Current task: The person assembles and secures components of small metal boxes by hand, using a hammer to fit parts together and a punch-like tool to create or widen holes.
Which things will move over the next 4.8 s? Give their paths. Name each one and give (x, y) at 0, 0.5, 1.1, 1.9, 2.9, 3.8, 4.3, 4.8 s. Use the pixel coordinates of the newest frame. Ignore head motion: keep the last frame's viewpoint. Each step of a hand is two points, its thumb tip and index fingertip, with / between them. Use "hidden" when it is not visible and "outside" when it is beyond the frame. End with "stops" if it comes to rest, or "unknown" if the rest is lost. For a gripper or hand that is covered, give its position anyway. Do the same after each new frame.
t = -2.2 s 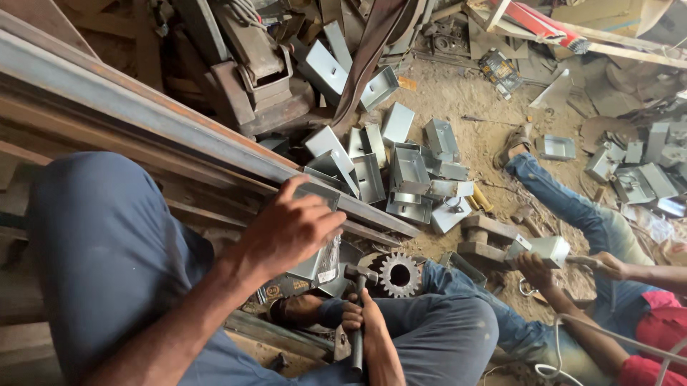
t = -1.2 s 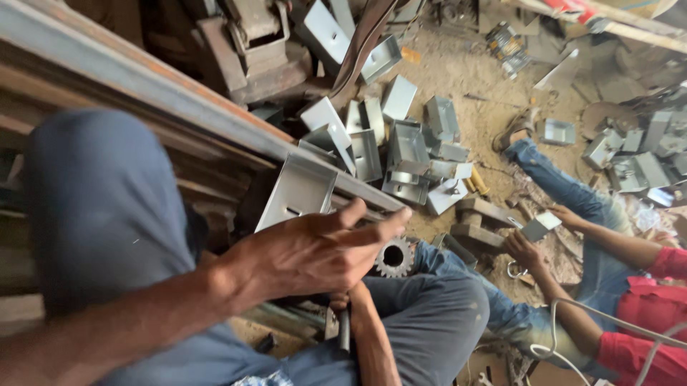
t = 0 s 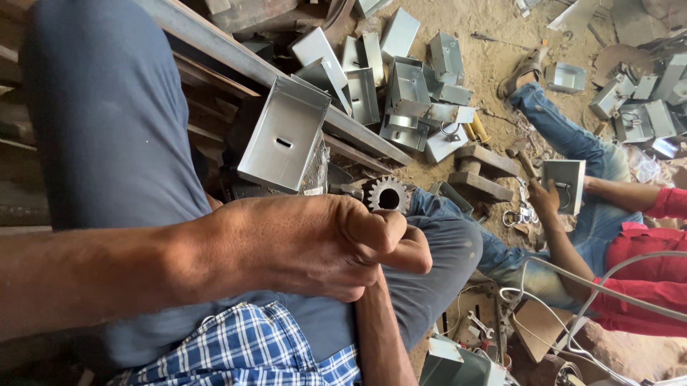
slotted metal box: (283, 135) (283, 135) (303, 144) stops
hammer: (348, 273) (350, 269) (350, 231) stops
left hand: (308, 262)/(314, 227) (331, 223)/(310, 216) (301, 155)/(292, 89) (291, 153)/(272, 103) (292, 161)/(282, 118) (291, 164)/(276, 132) stops
right hand: (411, 236)/(393, 221) (357, 212)/(347, 225) stops

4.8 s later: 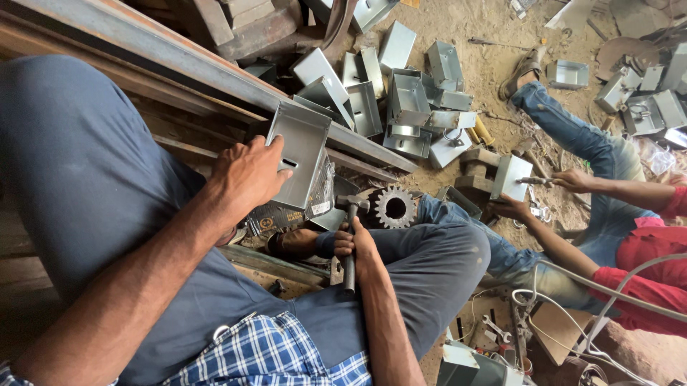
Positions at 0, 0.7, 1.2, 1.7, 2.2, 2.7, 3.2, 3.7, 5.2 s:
left hand: (288, 174)/(272, 149) (288, 173)/(272, 146) (288, 173)/(273, 143) (288, 172)/(274, 142) (289, 174)/(275, 140) (294, 174)/(283, 136) (320, 184)/(304, 160) (323, 185)/(305, 158) (323, 188)/(289, 185)

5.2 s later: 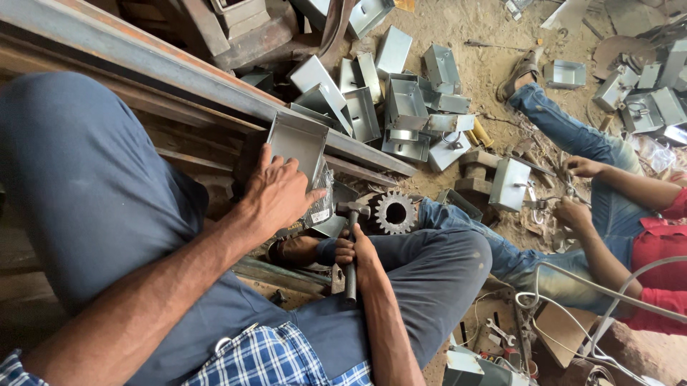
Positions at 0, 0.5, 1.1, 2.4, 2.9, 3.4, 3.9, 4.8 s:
slotted metal box: (294, 153) (294, 153) (297, 156) (279, 163) (283, 159) stops
steel punch: (277, 298) (277, 298) (277, 298) (277, 298) (277, 298) (277, 298) (285, 295) (303, 288)
left hand: (324, 195)/(290, 192) (328, 198)/(289, 194) (325, 206)/(293, 180) (303, 224)/(276, 208) (309, 216)/(280, 199) (335, 254)/(313, 256) (266, 294)/(264, 287) (321, 270)/(323, 249)

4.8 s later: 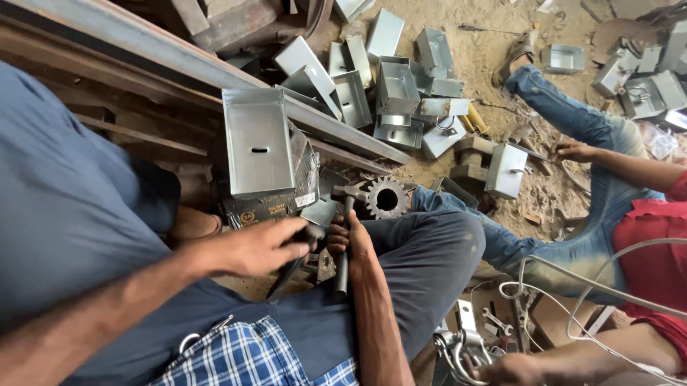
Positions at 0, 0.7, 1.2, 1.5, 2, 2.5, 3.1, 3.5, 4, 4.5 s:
hammer: (345, 229) (353, 228) (350, 203) (331, 167) (309, 159) (348, 200) (351, 224) (353, 222) (299, 189) (294, 188)
steel punch: (288, 272) (262, 114) (261, 115) (254, 119) (254, 124) (264, 122) (257, 130) (257, 130) (258, 130) (252, 129)
left hand: (307, 253)/(309, 232) (277, 127)/(265, 107) (267, 130)/(265, 123) (268, 132)/(264, 127) (267, 137)/(261, 126) (276, 131)/(261, 111) (274, 134)/(215, 94) stops
right hand: (351, 207)/(342, 219) (358, 206)/(347, 218) (355, 192)/(343, 209) (330, 187)/(328, 197) (294, 180)/(313, 156) (347, 194)/(336, 212) (357, 206)/(344, 224) (359, 203)/(343, 223) (305, 164)/(288, 191) (301, 163)/(282, 188)

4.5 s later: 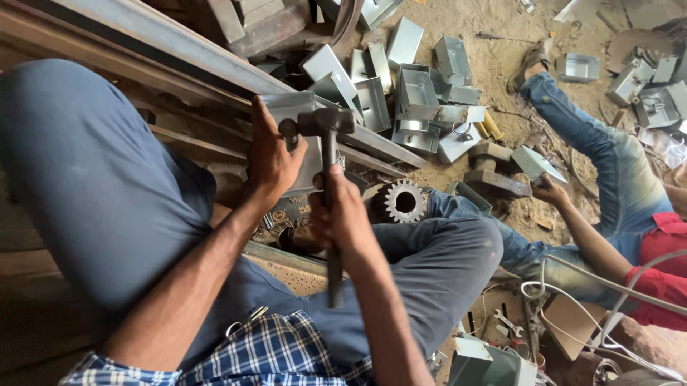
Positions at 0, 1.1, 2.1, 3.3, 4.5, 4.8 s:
slotted metal box: (294, 143) (303, 134) (298, 134) (280, 121) (294, 141) (297, 146)
hammer: (331, 191) (364, 213) (351, 208) (362, 201) (379, 228) (379, 228)
steel punch: (289, 133) hidden hidden hidden (266, 106) (270, 107)
left hand: (306, 140)/(257, 99) (287, 122)/(320, 129) (278, 119)/(314, 123) (280, 121)/(306, 107) (278, 131)/(278, 114) (281, 130)/(284, 110)
right hand: (339, 167)/(319, 190) (381, 189)/(355, 204) (368, 191)/(344, 207) (375, 186)/(348, 205) (390, 213)/(372, 222) (392, 212)/(375, 221)

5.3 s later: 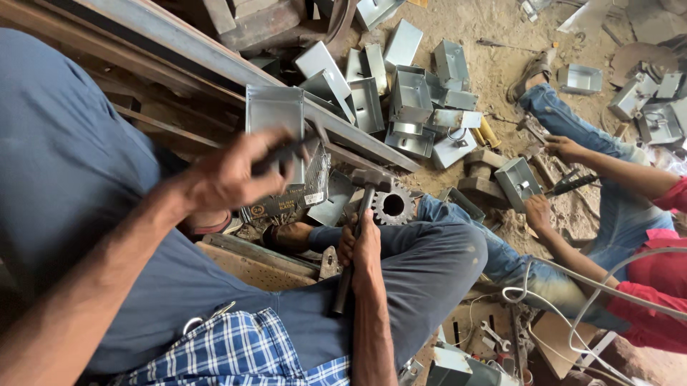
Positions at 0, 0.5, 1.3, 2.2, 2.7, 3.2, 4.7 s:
steel punch: (288, 149) hidden hidden hidden (241, 266) stops
shiny metal latch parts: (410, 371) (410, 371) (410, 371) (410, 371) (410, 371) hidden (496, 368)
left hand: (285, 180)/(300, 166) (255, 264)/(246, 266) (262, 282)/(281, 263) (270, 258)/(274, 252) (412, 342)/(429, 323) outside (488, 351)/(491, 364)

